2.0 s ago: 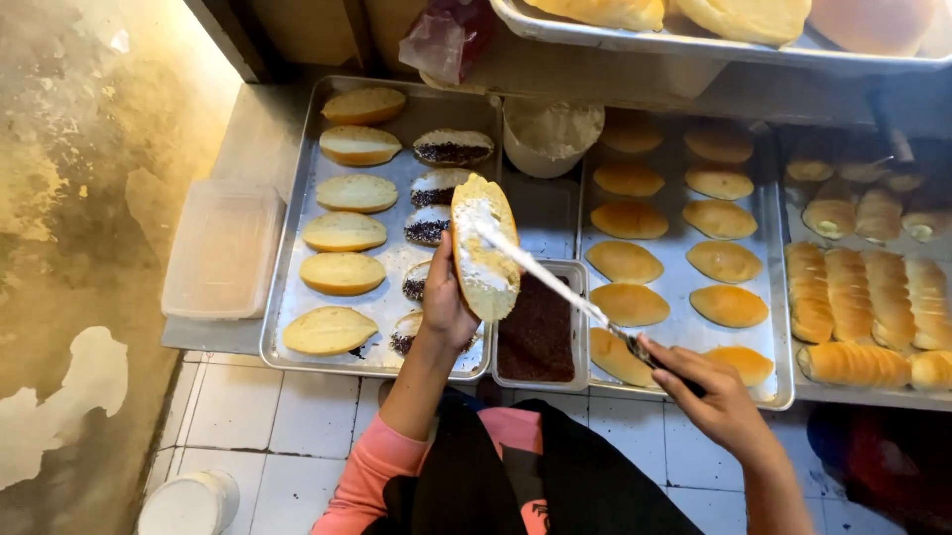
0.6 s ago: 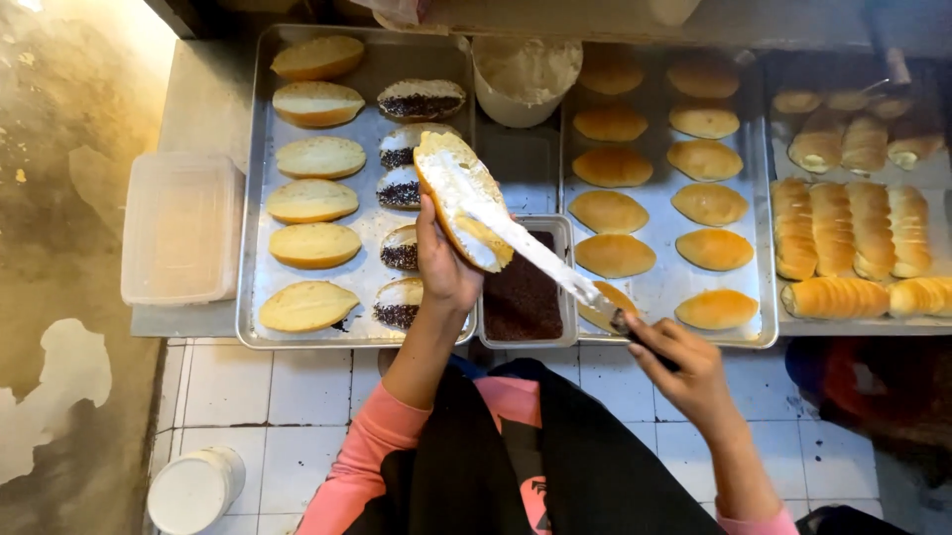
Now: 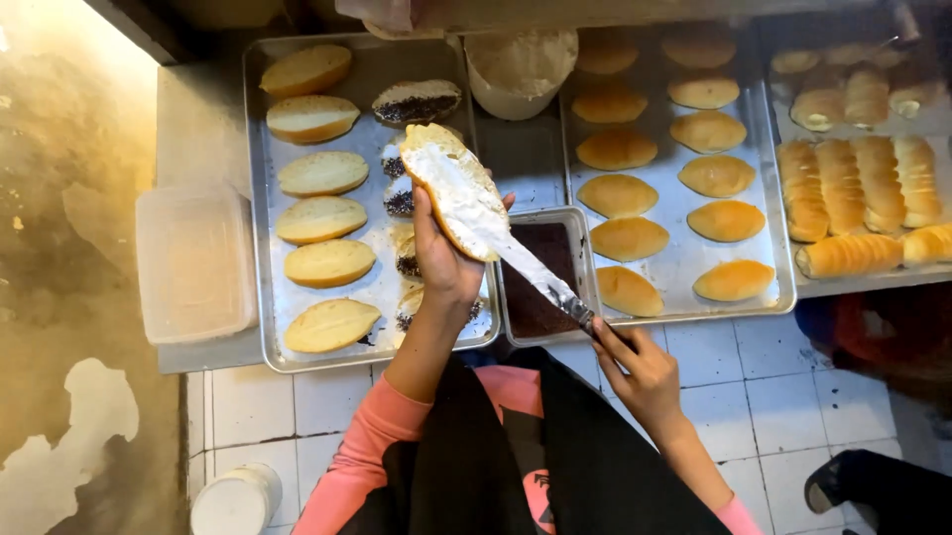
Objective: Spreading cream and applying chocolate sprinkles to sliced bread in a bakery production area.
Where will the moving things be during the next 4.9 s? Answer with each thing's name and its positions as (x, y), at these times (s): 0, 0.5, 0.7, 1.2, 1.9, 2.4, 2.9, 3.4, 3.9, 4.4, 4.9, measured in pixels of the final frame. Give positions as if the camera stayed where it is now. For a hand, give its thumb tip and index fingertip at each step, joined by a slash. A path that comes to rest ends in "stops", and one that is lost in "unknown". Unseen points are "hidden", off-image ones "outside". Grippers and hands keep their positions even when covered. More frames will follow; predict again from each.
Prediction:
oval bread half with cream and chocolate sprinkles: (455, 192) (460, 189) (461, 187) (463, 187) (482, 190) (469, 188) (491, 187) (463, 171) (472, 175) (472, 157) (463, 165)
black-handled icing spatula: (553, 290) (540, 257) (538, 232) (523, 262) (556, 229) (511, 264) (531, 270) (532, 282) (530, 278) (547, 275) (540, 279)
left hand: (411, 192)/(447, 157) (424, 190)/(431, 155) (425, 184)/(434, 149) (444, 185)/(454, 146) (452, 183)/(464, 151) (431, 175)/(480, 164) (456, 173)/(493, 158) (421, 158)/(458, 139) (431, 160)/(462, 138) (436, 145)/(470, 124) (428, 153)/(456, 131)
right hand: (598, 345)/(600, 316) (579, 319)/(579, 292) (577, 300)/(580, 272) (567, 324)/(550, 300) (576, 321)/(578, 290) (547, 340)/(550, 302) (559, 343)/(564, 308) (563, 349)/(568, 312) (557, 350)/(563, 315) (576, 343)/(581, 306) (570, 347)/(575, 312)

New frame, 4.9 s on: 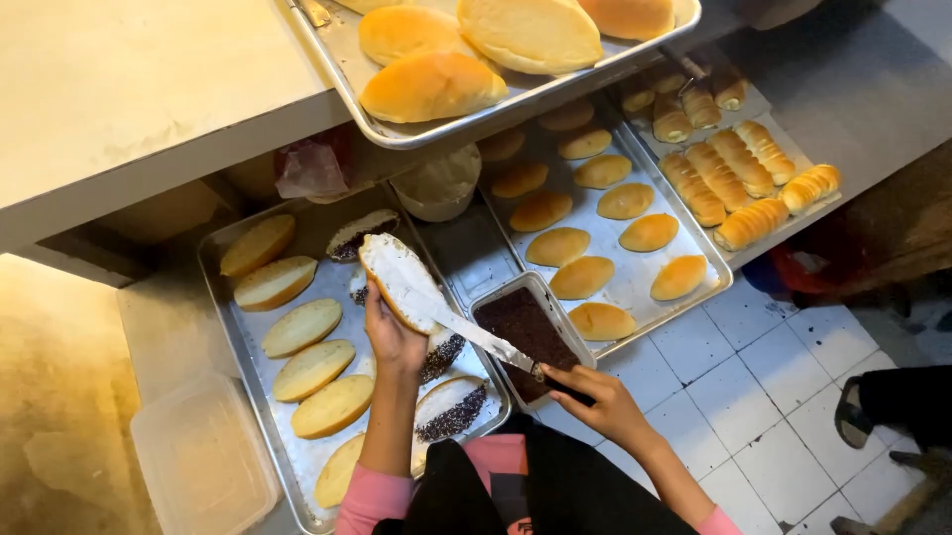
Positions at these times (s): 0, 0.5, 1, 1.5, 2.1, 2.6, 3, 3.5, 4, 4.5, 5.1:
oval bread half with cream and chocolate sprinkles: (402, 282) (448, 287) (622, 292) (638, 289) (382, 307) (309, 392) (398, 320) (450, 313) (467, 317) stops
black-handled icing spatula: (501, 349) (560, 365) (757, 441) (800, 453) (556, 257) (449, 201) (469, 178) stops
left hand: (368, 285)/(386, 258) (417, 280)/(438, 258) (603, 266)/(631, 259) (618, 265)/(648, 256) (349, 311)/(362, 281) (271, 407)/(283, 362) (365, 323)/(384, 301) (431, 308)/(427, 293) (459, 313)/(443, 296) (474, 318)/(451, 297) (484, 320)/(452, 295)
right hand: (556, 398)/(546, 366) (567, 416)/(565, 385) (651, 483)/(667, 454) (683, 501)/(705, 476) (582, 322)/(575, 285) (459, 202)/(452, 192) (504, 290)/(498, 273) (492, 348)/(497, 325) (512, 331)/(510, 329) (500, 318)/(503, 316) (520, 320)/(507, 304)

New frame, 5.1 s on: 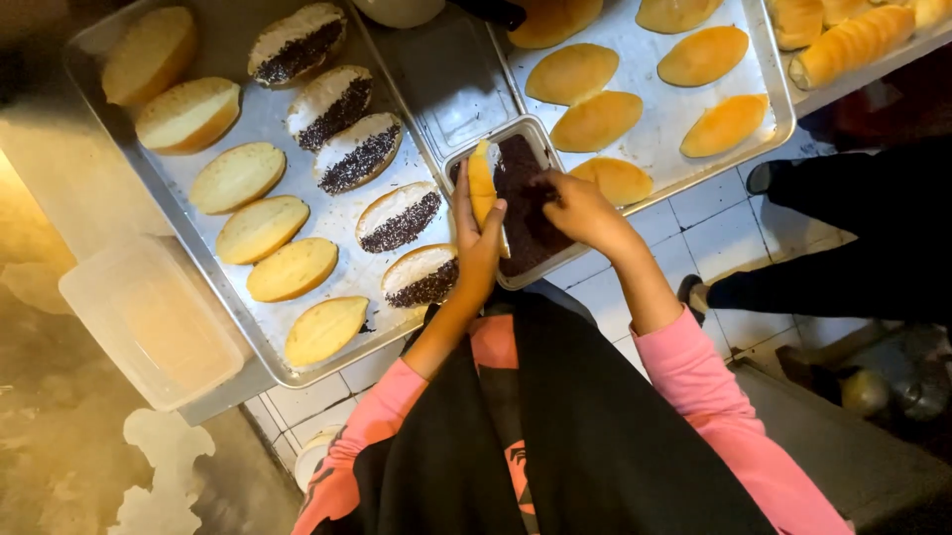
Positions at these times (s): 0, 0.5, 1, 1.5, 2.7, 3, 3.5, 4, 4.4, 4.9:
oval bread half with cream and chocolate sprinkles: (488, 193) (486, 188) (491, 197) (499, 207) (498, 208) (498, 210) (476, 210) (466, 197) (462, 195) (453, 194)
left hand: (502, 203)/(465, 163) (479, 190)/(451, 156) (488, 199)/(464, 161) (506, 212)/(479, 171) (504, 210)/(478, 173) (506, 212)/(479, 176) (486, 218)/(454, 181) (473, 207)/(436, 166) (474, 209)/(434, 170) (463, 208)/(420, 170)
right hand: (547, 204)/(535, 178) (519, 251)/(519, 200) (530, 219)/(528, 203) (519, 173)/(514, 156) (529, 193)/(526, 172) (521, 171)/(514, 151) (513, 221)/(503, 185) (515, 226)/(507, 203) (494, 196)/(488, 172) (507, 228)/(512, 223)

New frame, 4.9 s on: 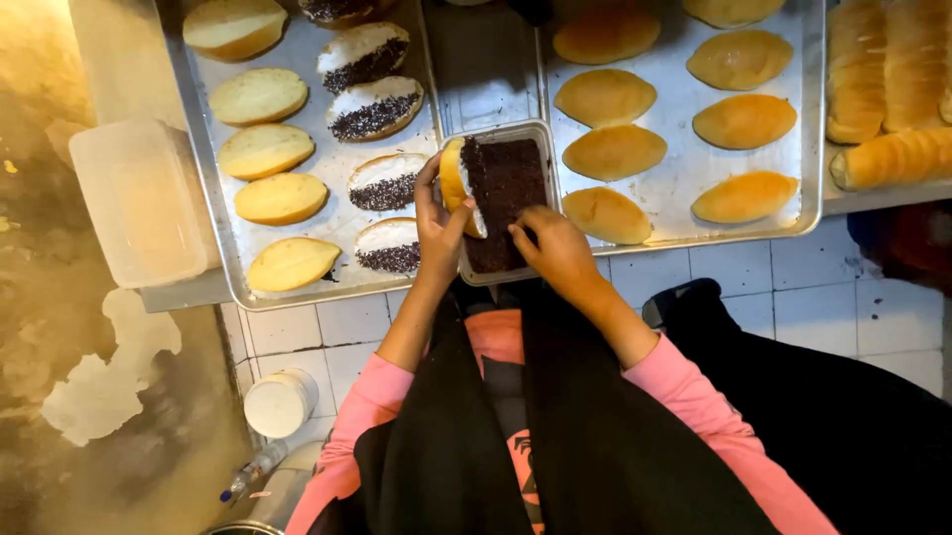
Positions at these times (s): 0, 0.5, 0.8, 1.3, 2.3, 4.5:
oval bread half with cream and chocolate sprinkles: (466, 186) (438, 185) (383, 129) outside outside outside
left hand: (473, 202)/(439, 156) (413, 168)/(450, 149) (377, 113)/(408, 104) outside (357, 2)/outside (379, 300)/(361, 238)
right hand: (513, 232)/(520, 229) (520, 246)/(517, 231) (516, 243)/(515, 230) (529, 259)/(529, 248) (526, 274)/(528, 259) unknown

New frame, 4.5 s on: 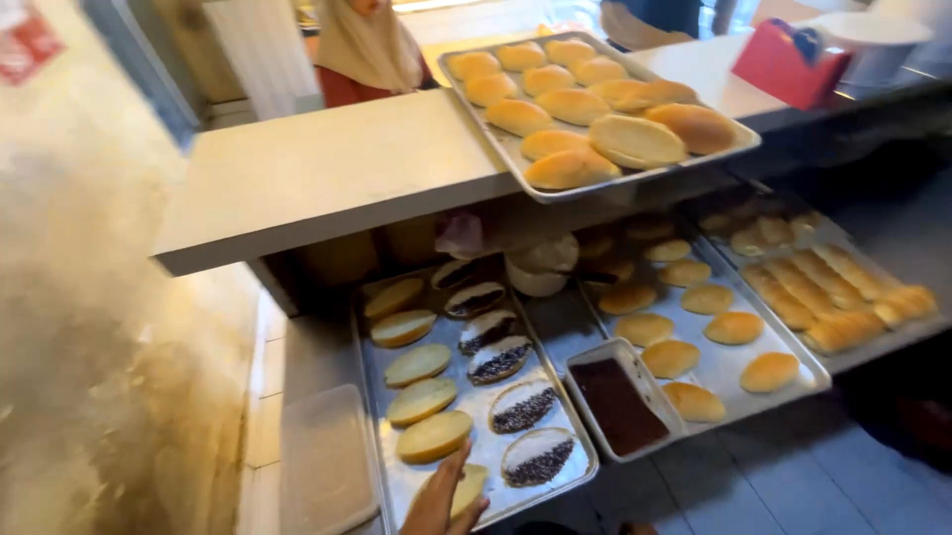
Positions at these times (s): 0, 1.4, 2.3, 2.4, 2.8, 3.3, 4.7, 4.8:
black-handled icing spatula: (580, 275) (580, 275) (580, 275) (580, 275) (566, 282) (561, 266) (500, 399) (501, 399)
oval sliced bread half: (463, 489) (463, 489) (463, 489) (463, 489) (463, 489) (420, 476) (412, 385) (413, 396)
left hand: (486, 498)/(467, 441) (873, 360)/(865, 347) (562, 401)/(557, 378) (513, 440)/(503, 426) (423, 481)/(399, 458) (414, 509)/(402, 498) (392, 426)/(408, 398) (390, 436)/(409, 406)

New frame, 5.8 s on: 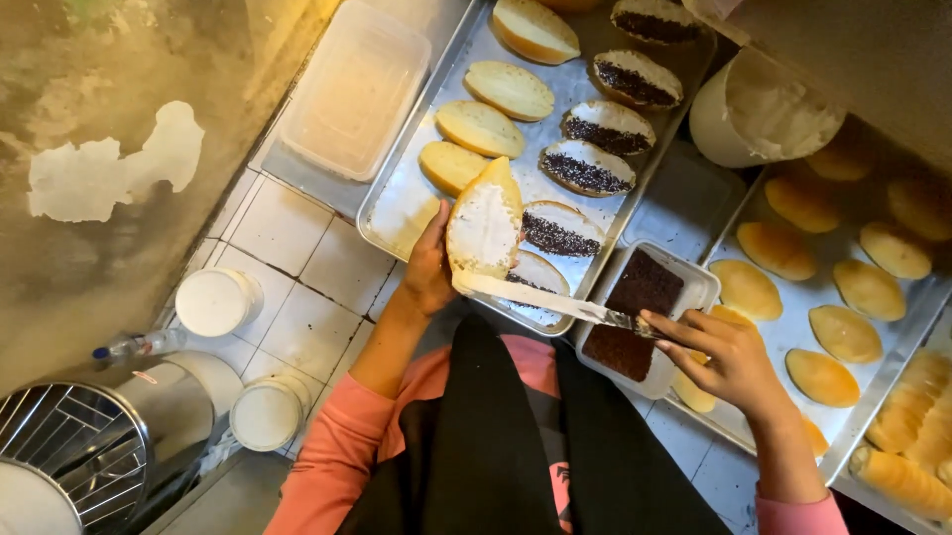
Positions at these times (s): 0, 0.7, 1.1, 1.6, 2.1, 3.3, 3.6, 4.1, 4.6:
black-handled icing spatula: (588, 312) (626, 308) (604, 322) (601, 319) (591, 291) (562, 280) (569, 247) (600, 261) (595, 288)
oval sliced bread half: (485, 226) (488, 217) (468, 205) (457, 196) (459, 198) (515, 171) (541, 164) (599, 160) (611, 155)
left hand: (444, 200)/(503, 200) (446, 191)/(502, 188) (424, 190)/(481, 176) (405, 197)/(453, 164) (404, 202)/(455, 166) (450, 176)/(502, 151) (475, 163)/(524, 140) (519, 151)/(576, 130) (514, 158)/(565, 130)
right hand: (660, 347)/(645, 311) (696, 343)/(678, 306) (683, 357)/(667, 321) (666, 366)/(662, 329) (649, 356)/(650, 318) (596, 345)/(604, 315) (601, 327)/(614, 296) (614, 336)/(635, 308) (624, 349)/(641, 322)

